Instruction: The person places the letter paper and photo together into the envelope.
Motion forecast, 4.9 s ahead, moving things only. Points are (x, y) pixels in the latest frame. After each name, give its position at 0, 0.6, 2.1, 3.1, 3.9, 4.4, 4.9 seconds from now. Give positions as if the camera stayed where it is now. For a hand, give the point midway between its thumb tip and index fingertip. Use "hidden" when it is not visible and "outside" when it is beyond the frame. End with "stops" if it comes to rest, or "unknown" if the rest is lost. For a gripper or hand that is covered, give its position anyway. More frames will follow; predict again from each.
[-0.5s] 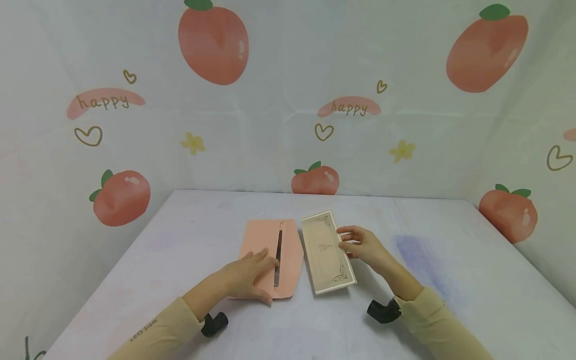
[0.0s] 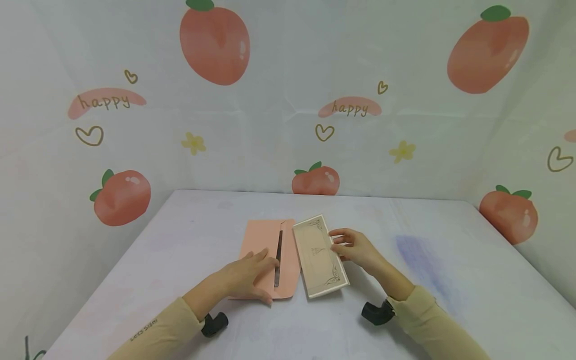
cream letter paper with photo: (320, 256) (313, 257) (300, 255) (290, 257) (287, 258) stops
right hand: (328, 242) (320, 243) (308, 243) (302, 247) (297, 249) (294, 250) (292, 251)

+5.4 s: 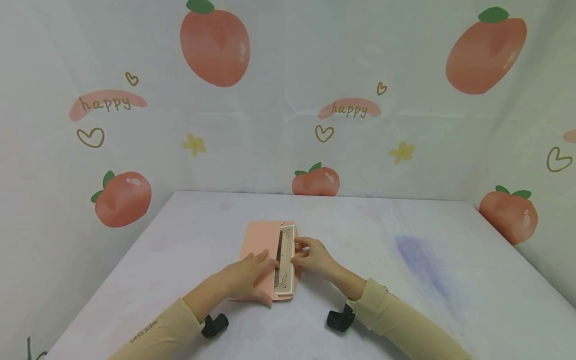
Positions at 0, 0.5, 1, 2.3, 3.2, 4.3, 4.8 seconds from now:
right hand: (290, 253) (289, 252) (288, 252) (281, 254) (277, 254) stops

